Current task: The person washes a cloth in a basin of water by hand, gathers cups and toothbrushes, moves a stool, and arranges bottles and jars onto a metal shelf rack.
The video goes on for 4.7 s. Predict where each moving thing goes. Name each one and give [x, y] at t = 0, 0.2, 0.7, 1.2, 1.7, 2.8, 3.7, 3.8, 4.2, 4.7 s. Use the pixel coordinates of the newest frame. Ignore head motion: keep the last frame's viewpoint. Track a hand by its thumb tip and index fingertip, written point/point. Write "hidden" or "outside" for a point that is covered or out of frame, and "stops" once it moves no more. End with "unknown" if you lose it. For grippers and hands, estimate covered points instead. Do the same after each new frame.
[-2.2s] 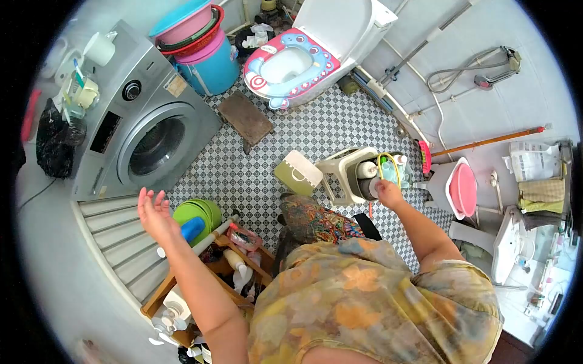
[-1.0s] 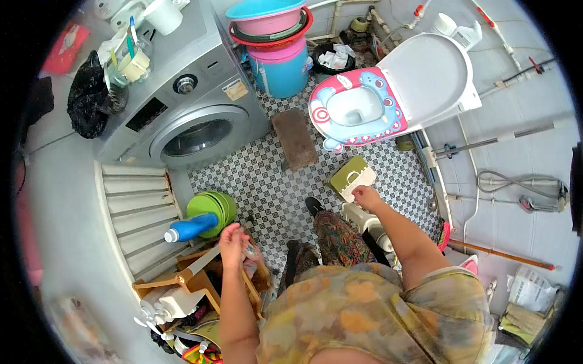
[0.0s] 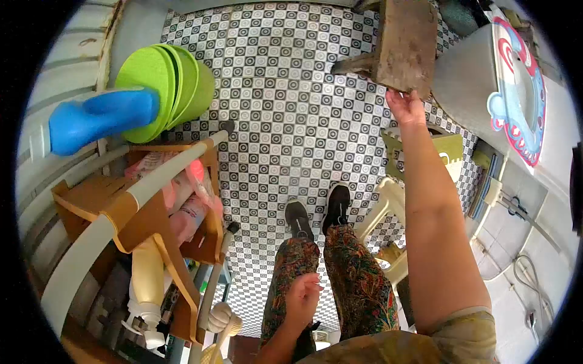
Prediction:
brown wooden stool: [404, 44] [399, 49] [335, 178] [289, 269] [279, 331] stops
left hand: [316, 287]/[315, 277] [307, 287]/[307, 277] [299, 351]/[299, 343] outside/[290, 362] outside outside outside outside outside outside
right hand: [410, 89]/[401, 86] [398, 93]/[389, 88] [325, 216]/[322, 209] [291, 287]/[291, 283] [285, 314]/[285, 309] [370, 342]/[373, 340] [360, 360]/[359, 353] [363, 352]/[364, 346] outside [381, 357]/[381, 353]

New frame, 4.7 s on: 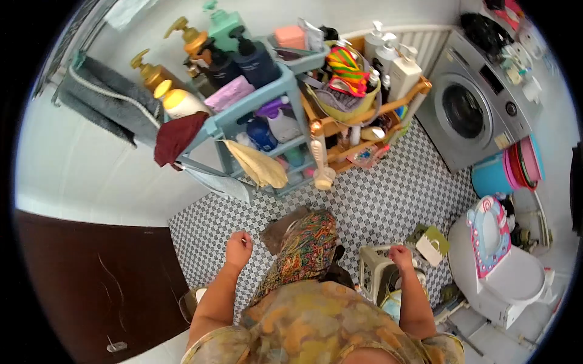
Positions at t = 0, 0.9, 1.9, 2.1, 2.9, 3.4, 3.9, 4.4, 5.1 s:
left hand: [248, 240]/[247, 239] [89, 175]/[89, 172] unknown
right hand: [392, 247]/[390, 249] [101, 17]/[92, 20] unknown

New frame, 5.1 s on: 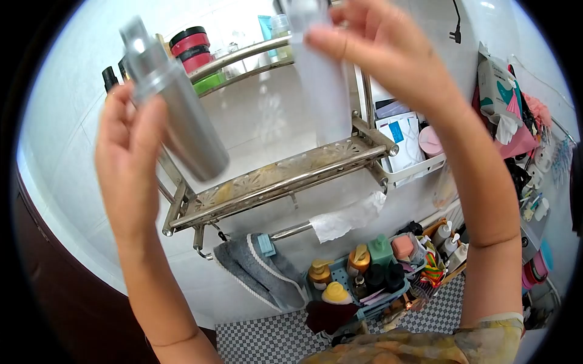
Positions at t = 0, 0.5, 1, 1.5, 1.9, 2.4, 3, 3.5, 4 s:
silver spray bottle: [178, 107] [248, 147] [257, 141] [249, 140] stops
white spray bottle: [321, 73] [283, 134] [281, 137] [271, 133] stops
stack of red, black and green jars: [196, 59] [196, 59] [196, 59] [196, 59] [196, 59] [197, 59] [194, 58] [193, 49] [143, 33]
left hand: [163, 97]/[157, 81] [247, 142]/[237, 133] [259, 140]/[247, 134] [244, 142]/[229, 132] [168, 44]/[149, 32] [203, 52]/[177, 38] [208, 56]/[178, 42] [199, 51]/[173, 28] [150, 29]/[130, 5]
right hand: [312, 37]/[310, 3] [274, 127]/[281, 95] [269, 129]/[280, 100] [279, 115]/[279, 90] [219, 35]/[232, 20] [226, 50]/[241, 37] [205, 56]/[215, 54] [198, 55]/[208, 50] [138, 43]/[154, 33]

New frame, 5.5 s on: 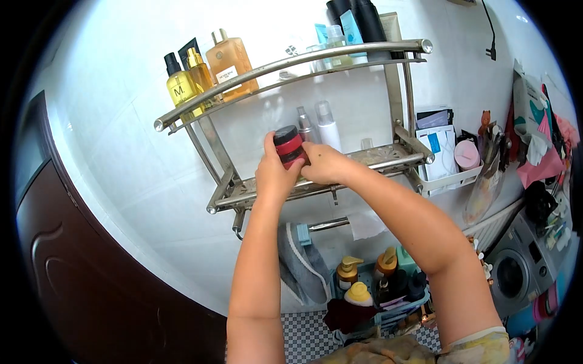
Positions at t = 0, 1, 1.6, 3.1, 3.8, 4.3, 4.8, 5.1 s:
stack of red, black and green jars: [291, 150] [291, 154] [292, 154] [281, 161] stops
square amber bottle with gold cap: [231, 67] [231, 67] [231, 67] [211, 32] [238, 160] [245, 165] [252, 162] [252, 162]
left hand: [300, 163]/[272, 134] [297, 160]/[274, 135] [299, 161]/[274, 131] [204, 241]/[185, 219] [208, 257]/[195, 236] [208, 272]/[200, 259] [208, 274]/[201, 261] unknown
right hand: [303, 167]/[306, 156] [320, 156]/[321, 148] [319, 166]/[322, 161] [207, 13]/outside [245, 164]/[237, 131] [246, 166]/[252, 145] [223, 124]/[222, 101] [179, 87]/[195, 51]

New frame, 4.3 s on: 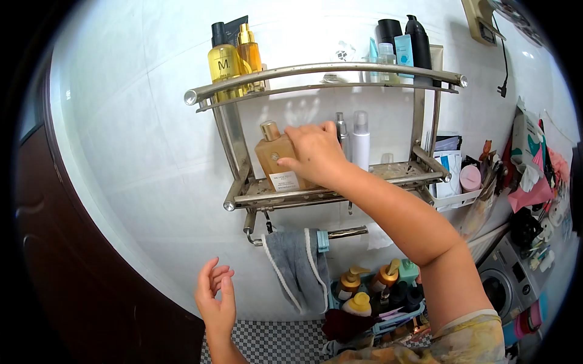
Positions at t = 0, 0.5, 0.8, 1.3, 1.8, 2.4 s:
pair of yellow oil bottles: [235, 63] [235, 63] [235, 63] [235, 63] [244, 51] [227, 76]
right hand: [283, 161]/[293, 140] [292, 108]/[295, 84] [230, 58]/[253, 27] [205, 63]/[239, 38] [219, 38]/[247, 34] [184, 33]/[215, 17]

